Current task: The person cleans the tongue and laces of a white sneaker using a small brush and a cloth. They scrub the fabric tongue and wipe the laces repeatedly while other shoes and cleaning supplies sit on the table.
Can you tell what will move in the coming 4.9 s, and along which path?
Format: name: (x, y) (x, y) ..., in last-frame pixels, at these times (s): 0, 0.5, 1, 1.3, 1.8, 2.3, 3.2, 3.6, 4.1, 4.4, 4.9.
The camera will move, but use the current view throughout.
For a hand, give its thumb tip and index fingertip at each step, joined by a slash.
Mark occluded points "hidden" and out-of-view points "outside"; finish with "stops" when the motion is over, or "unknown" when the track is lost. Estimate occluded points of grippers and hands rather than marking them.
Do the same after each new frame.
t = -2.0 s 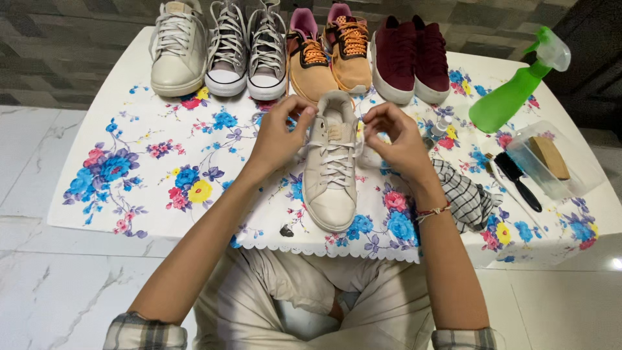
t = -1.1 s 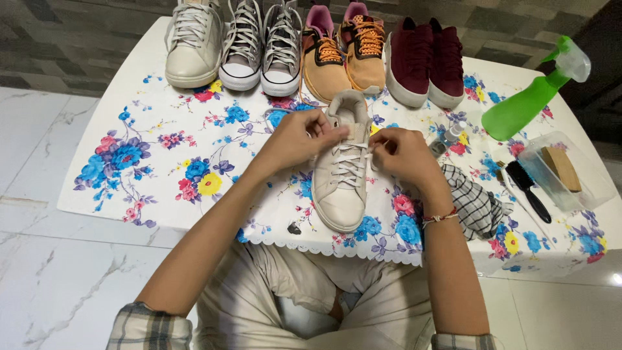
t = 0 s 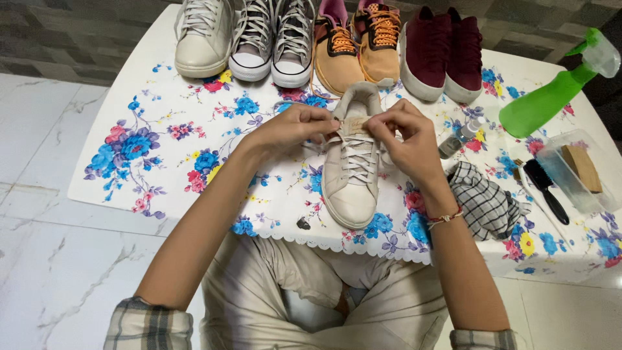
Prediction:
right hand: (367, 122)/(368, 124) (350, 139)/(351, 132) (396, 140)/(393, 142) (396, 142)/(389, 148) (375, 127)/(371, 124) (355, 139)/(354, 134) (401, 151)/(397, 149) (373, 126)/(371, 126) (359, 138)/(360, 137) (387, 135)/(385, 137) (406, 137)/(404, 139)

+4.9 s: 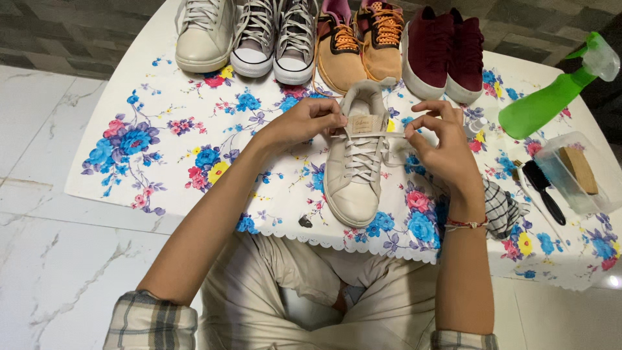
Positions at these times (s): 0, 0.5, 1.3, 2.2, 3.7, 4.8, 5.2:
left hand: (348, 121)/(343, 126) (349, 122)/(345, 126) (355, 121)/(344, 128) (371, 128)/(359, 121) (335, 114)/(334, 112) (377, 139)/(373, 135) (343, 118)/(339, 116)
right hand: (409, 135)/(407, 137) (411, 130)/(411, 132) (397, 114)/(391, 126) (391, 122)/(387, 137) (395, 127)/(395, 141) stops

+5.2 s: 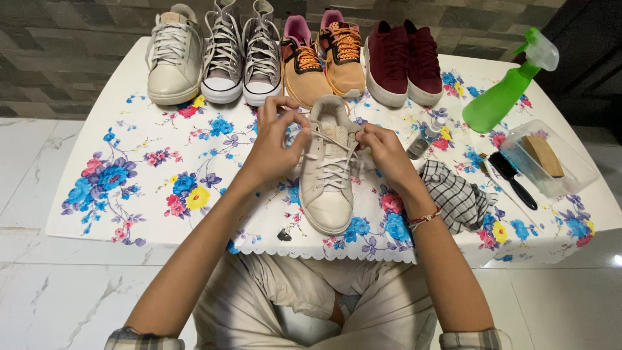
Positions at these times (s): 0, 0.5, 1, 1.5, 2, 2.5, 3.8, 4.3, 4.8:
left hand: (309, 133)/(305, 132) (297, 134)/(294, 134) (317, 138)/(322, 127) (339, 150)/(338, 141) (342, 150)/(340, 143) (344, 150)/(342, 143) (341, 147)/(342, 133) (348, 148)/(343, 146) (308, 126)/(305, 127)
right hand: (359, 135)/(359, 149) (360, 137)/(357, 147) (358, 124)/(349, 137) (381, 110)/(393, 132) (351, 137)/(354, 150) (361, 139)/(355, 146) (360, 140)/(350, 142) stops

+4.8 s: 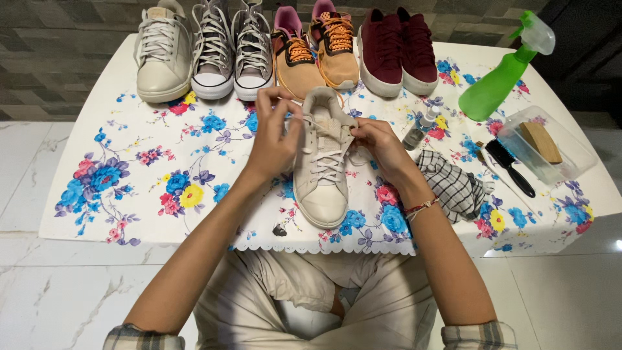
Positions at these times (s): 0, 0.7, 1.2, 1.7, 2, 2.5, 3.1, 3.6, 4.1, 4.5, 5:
left hand: (300, 119)/(296, 120) (275, 114)/(270, 98) (319, 132)/(303, 144) (303, 128)/(306, 144) (302, 131)/(305, 144) (300, 131)/(303, 145) (298, 132)/(303, 142) (301, 133)/(309, 136) (301, 133)/(308, 136) (301, 133)/(308, 138) (305, 133)/(303, 132)
right hand: (353, 132)/(343, 137) (353, 131)/(342, 135) (348, 128)/(341, 135) (341, 125)/(343, 139) (341, 124)/(344, 140) (331, 130)/(328, 134) (319, 152)/(314, 151) (346, 149)/(339, 148) (347, 147)/(354, 152) (345, 146)/(353, 152) (316, 138)/(316, 133)

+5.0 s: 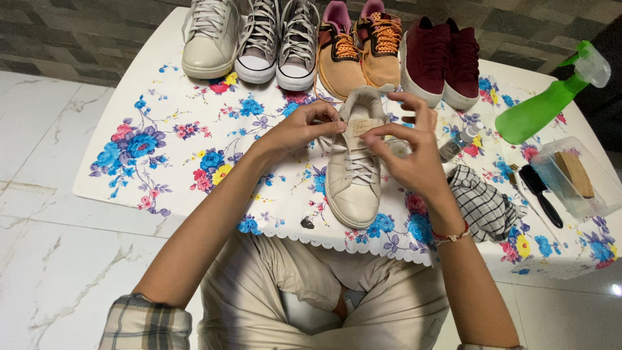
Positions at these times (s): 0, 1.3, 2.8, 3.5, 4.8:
left hand: (346, 130)/(343, 129) (342, 129)/(343, 104) (344, 127)/(352, 107) (344, 128)/(352, 107) (341, 128)/(347, 103)
right hand: (364, 137)/(363, 132) (393, 149)/(389, 147) (398, 139)/(394, 141) (390, 144)/(388, 143) (411, 137)/(403, 139)

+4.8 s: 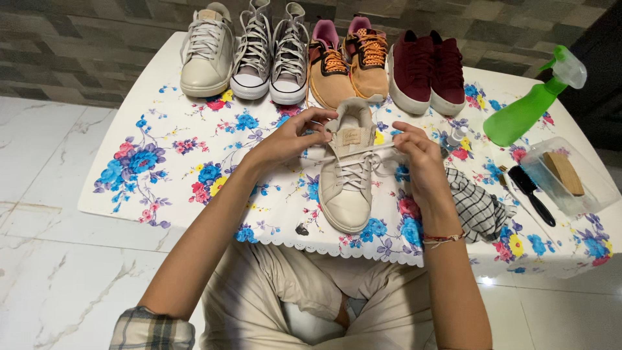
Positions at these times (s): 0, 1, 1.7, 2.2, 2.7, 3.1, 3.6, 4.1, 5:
left hand: (331, 138)/(336, 114) (333, 137)/(337, 113) (330, 137)/(337, 113) (331, 136)/(337, 113) (334, 138)/(337, 114) (338, 139)/(338, 115) (364, 163)/(360, 159) (361, 154)/(359, 155) (330, 135)/(334, 129)
right hand: (398, 143)/(391, 146) (343, 157)/(340, 150) (394, 139)/(387, 142) (382, 153)/(384, 151) (363, 141)/(378, 157) (375, 145)/(377, 155) stops

